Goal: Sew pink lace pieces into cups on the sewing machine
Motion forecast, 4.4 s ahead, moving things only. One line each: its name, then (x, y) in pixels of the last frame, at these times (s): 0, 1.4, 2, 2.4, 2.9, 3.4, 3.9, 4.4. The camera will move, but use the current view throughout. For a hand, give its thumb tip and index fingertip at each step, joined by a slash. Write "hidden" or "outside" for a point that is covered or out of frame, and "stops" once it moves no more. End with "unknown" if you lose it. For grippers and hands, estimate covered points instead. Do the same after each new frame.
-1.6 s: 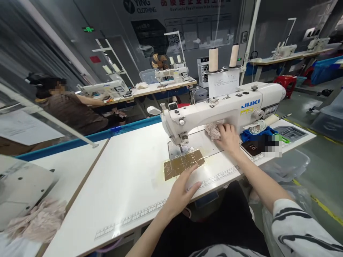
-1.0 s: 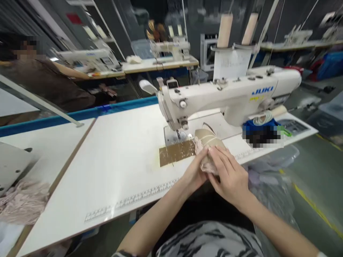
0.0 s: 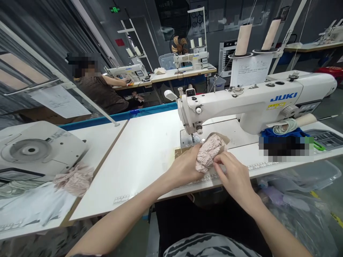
bundle of pink lace pieces: (208, 153) (213, 180) (208, 175) (194, 179) (194, 175) (187, 145) (193, 148) (208, 155)
tan paper pattern wrapper: (219, 141) (221, 160) (217, 159) (214, 175) (207, 163) (186, 160) (196, 160) (213, 166)
white elastic band: hidden (220, 153) (215, 152) (206, 165) (206, 147) (198, 164) (193, 156) hidden
left hand: (207, 168)/(208, 147) (200, 184)/(212, 159) (203, 180)/(204, 160) (194, 174)/(200, 174) (198, 180)/(190, 158) (192, 158)/(188, 147) (203, 165)/(200, 149) (210, 176)/(212, 154)
right hand: (217, 162)/(216, 166) (230, 154)/(238, 162) (226, 141)/(219, 149) (212, 163)/(209, 161) (203, 142)/(200, 143) (204, 164)/(200, 165) (199, 153)/(199, 157) (213, 146)/(211, 146)

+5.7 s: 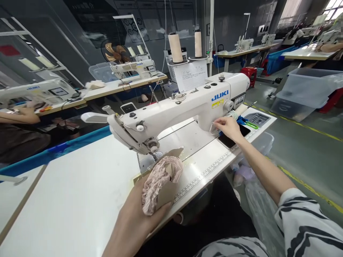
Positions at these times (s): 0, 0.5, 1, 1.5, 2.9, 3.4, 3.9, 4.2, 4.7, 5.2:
bundle of pink lace pieces: (160, 181) (179, 170) (183, 172) (189, 176) (193, 176) (188, 179) (180, 185) (190, 177) (185, 176) (174, 176)
tan paper pattern wrapper: (168, 189) (189, 170) (190, 175) (195, 190) (195, 190) (195, 190) (195, 190) (195, 190) (191, 186) (189, 188)
white elastic band: (214, 127) (229, 117) hidden hidden hidden hidden hidden hidden hidden hidden
left hand: (166, 196)/(154, 173) (178, 188)/(175, 159) (194, 177)/(179, 151) (193, 179)/(180, 158) (195, 189)/(183, 159) (195, 190)/(177, 153) (184, 159)/(171, 176) (198, 191)/(181, 164) (184, 190)/(171, 167) (170, 192)/(157, 170)
right hand: (215, 124)/(214, 126) (230, 119)/(230, 114) (197, 179)/(189, 169) (205, 203)/(197, 200) (186, 156)/(181, 159) (193, 176)/(179, 162) (195, 176)/(179, 162) (193, 175)/(180, 164) (200, 188)/(192, 161) (207, 194)/(201, 199)

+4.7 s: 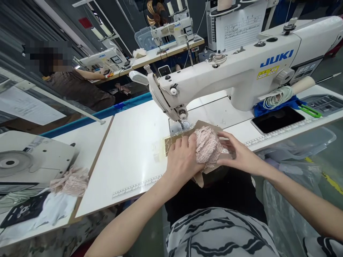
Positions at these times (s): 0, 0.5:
bundle of pink lace pieces: (206, 146) (196, 144)
left hand: (203, 158)/(195, 135) (190, 155)/(182, 135)
right hand: (219, 160)/(217, 134) (225, 168)/(218, 170)

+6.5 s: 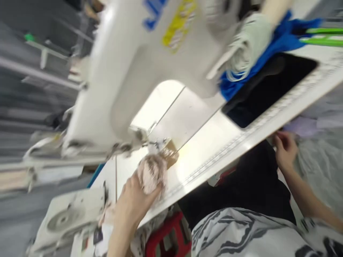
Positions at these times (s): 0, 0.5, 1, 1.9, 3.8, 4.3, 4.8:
bundle of pink lace pieces: hidden (141, 195) (134, 206) (126, 201) hidden (142, 184) (142, 186)
right hand: (277, 136)/(273, 133) (163, 227)/(152, 226) (155, 220)/(144, 216) (124, 195)/(108, 202) (260, 125)/(260, 124) (270, 152)/(267, 152) outside

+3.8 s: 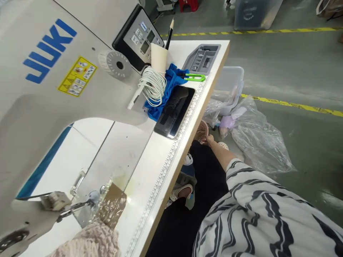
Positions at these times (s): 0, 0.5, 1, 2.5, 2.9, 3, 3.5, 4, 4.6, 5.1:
bundle of pink lace pieces: hidden outside outside (105, 174) (86, 175) (78, 182) (94, 167) (89, 170) (87, 171) (84, 176)
right hand: (203, 131)/(203, 130) (214, 147)/(213, 148) outside (101, 167)/(99, 142) (96, 149)/(83, 132) (106, 158)/(84, 144) (104, 152)/(96, 153) (93, 177)/(67, 166) (90, 175)/(82, 153) (79, 175)/(93, 154)

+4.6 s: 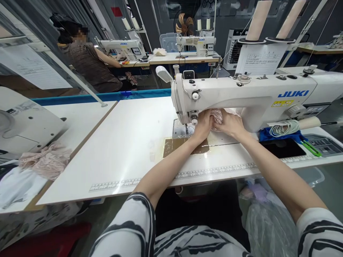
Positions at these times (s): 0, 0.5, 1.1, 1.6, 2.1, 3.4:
left hand: (210, 117)/(214, 108) (203, 131)/(211, 126) (203, 135)/(208, 127) (210, 133)/(214, 124) (223, 132)/(220, 117) (164, 175)/(173, 157)
right hand: (214, 122)/(219, 111) (214, 118)/(220, 116) (224, 128)/(218, 112) (230, 126)/(221, 117) (235, 125)/(229, 116) (237, 129)/(234, 116)

